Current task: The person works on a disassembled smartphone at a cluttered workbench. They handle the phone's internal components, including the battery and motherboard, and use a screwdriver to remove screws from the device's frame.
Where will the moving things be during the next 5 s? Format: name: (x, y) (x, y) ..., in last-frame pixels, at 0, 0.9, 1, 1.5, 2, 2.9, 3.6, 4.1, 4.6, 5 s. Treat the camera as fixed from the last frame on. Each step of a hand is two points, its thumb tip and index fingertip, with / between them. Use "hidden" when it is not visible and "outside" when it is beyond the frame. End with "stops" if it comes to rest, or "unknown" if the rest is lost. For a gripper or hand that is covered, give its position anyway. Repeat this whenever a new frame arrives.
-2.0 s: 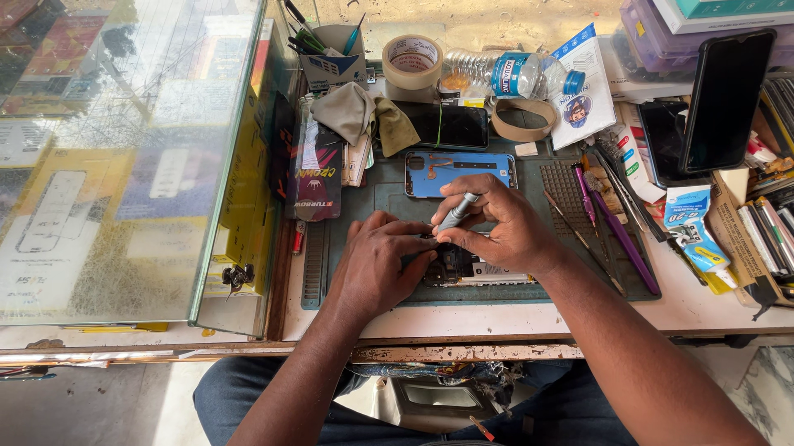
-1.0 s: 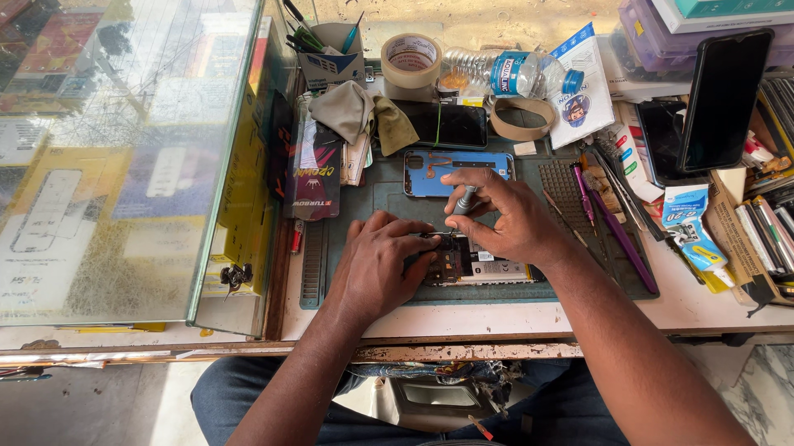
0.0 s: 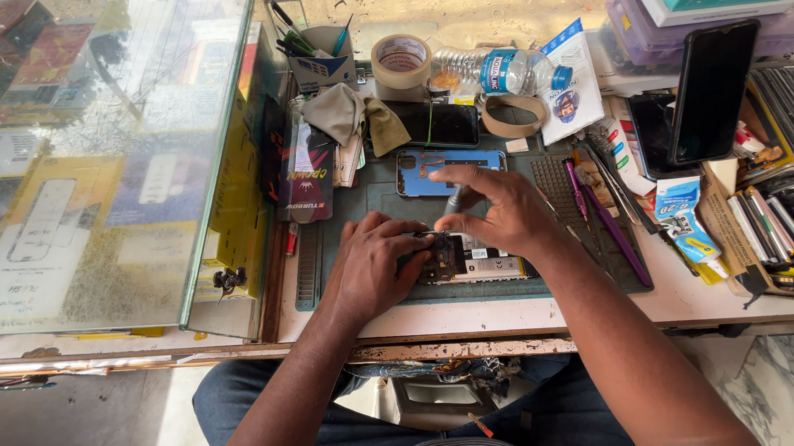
silver precision screwdriver: (453, 204) (449, 209) (450, 210) (495, 163) (496, 153) (447, 204) stops
left hand: (422, 260)/(427, 240) (421, 262)/(425, 243) (422, 261)/(427, 243) (423, 260)/(427, 240) (438, 296)/(429, 237) (423, 264)/(414, 234) (414, 254)/(413, 241) stops
right hand: (442, 231)/(437, 177) (440, 231)/(440, 183) (438, 233)/(432, 187) (476, 179)/(501, 118) (480, 167)/(499, 121) (442, 222)/(447, 173) stops

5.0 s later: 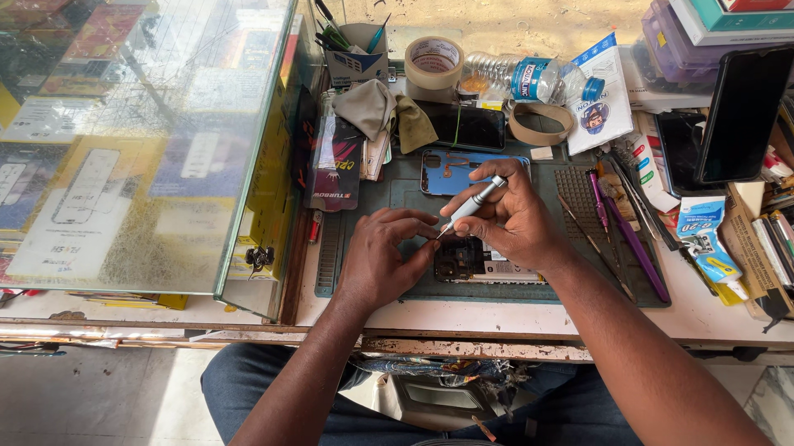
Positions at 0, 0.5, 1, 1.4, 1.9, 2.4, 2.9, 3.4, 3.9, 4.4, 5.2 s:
silver precision screwdriver: (470, 206) (470, 206) (471, 206) (471, 205) (470, 210) (470, 210) (469, 211) (468, 213) (466, 215) (464, 219) (477, 189)
left hand: (431, 247)/(433, 239) (434, 245)/(432, 240) (432, 245)/(437, 236) (432, 244)/(434, 238) (436, 247)/(431, 240) (432, 247)/(433, 238) (428, 247)/(434, 237) (430, 251)/(431, 242) (430, 250)/(431, 242) (430, 252)/(429, 244) (378, 298)/(379, 279)
right hand: (462, 225)/(475, 177) (463, 222)/(474, 178) (463, 221)/(477, 178) (463, 221)/(477, 178) (462, 225)/(478, 184) (463, 225)/(478, 185) (462, 228)/(475, 187) (459, 232)/(472, 190) (456, 233)/(468, 193) (453, 237)/(464, 198) (461, 206)/(479, 166)

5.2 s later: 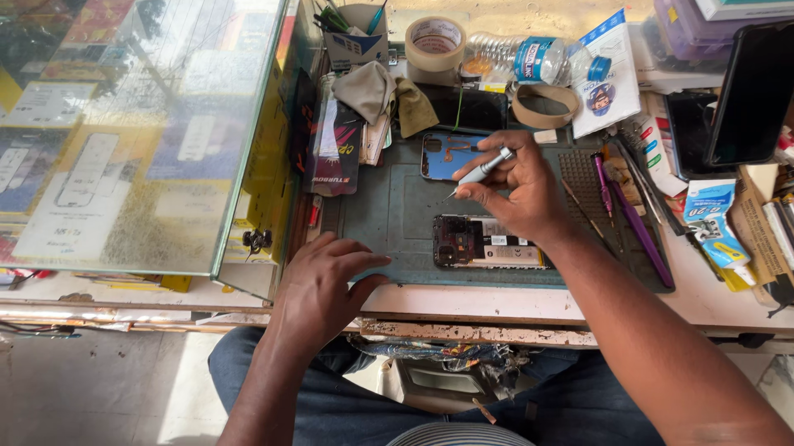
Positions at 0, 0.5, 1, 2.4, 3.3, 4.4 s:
silver precision screwdriver: (481, 171) (490, 147) (497, 151) (506, 156) (504, 160) (470, 180)
left hand: (381, 281)/(382, 263) (386, 276)/(379, 273) (424, 345)/(381, 284) (337, 432)/(288, 429) (336, 345)/(287, 331) (454, 306)/(432, 235)
right hand: (465, 189)/(483, 148) (478, 159)/(496, 116) (485, 164)/(504, 120) (496, 169)/(519, 123) (491, 172)/(514, 126) (458, 198)/(467, 147)

